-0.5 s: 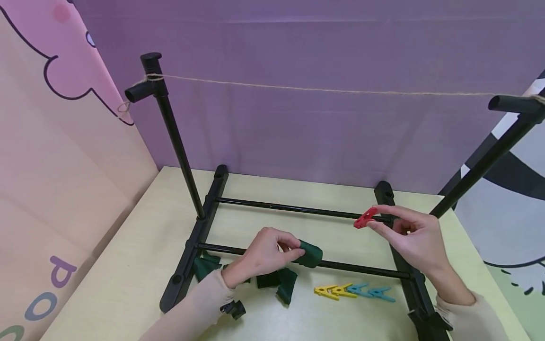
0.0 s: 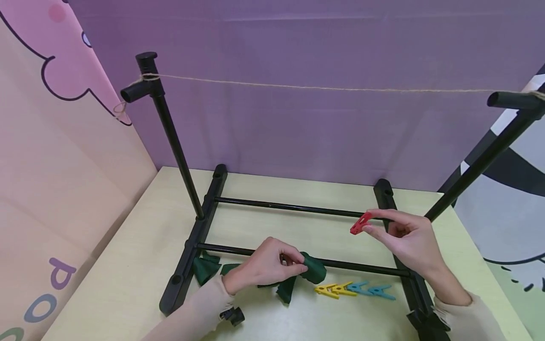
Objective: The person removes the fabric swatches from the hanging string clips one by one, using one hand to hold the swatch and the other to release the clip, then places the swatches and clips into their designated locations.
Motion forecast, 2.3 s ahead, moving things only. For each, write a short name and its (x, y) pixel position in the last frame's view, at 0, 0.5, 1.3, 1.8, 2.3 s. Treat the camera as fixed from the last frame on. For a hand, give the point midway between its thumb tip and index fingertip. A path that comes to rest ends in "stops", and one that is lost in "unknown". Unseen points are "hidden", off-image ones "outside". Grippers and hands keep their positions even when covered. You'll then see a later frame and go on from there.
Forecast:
dark green fabric swatch: (313, 268) (306, 283) (299, 283) (302, 285) (297, 284)
red clothespin: (360, 224) (360, 230) (363, 250) (363, 269) (367, 290)
left hand: (315, 264) (311, 276) (302, 280) (307, 283) (301, 281)
right hand: (375, 220) (374, 226) (373, 244) (374, 261) (378, 282)

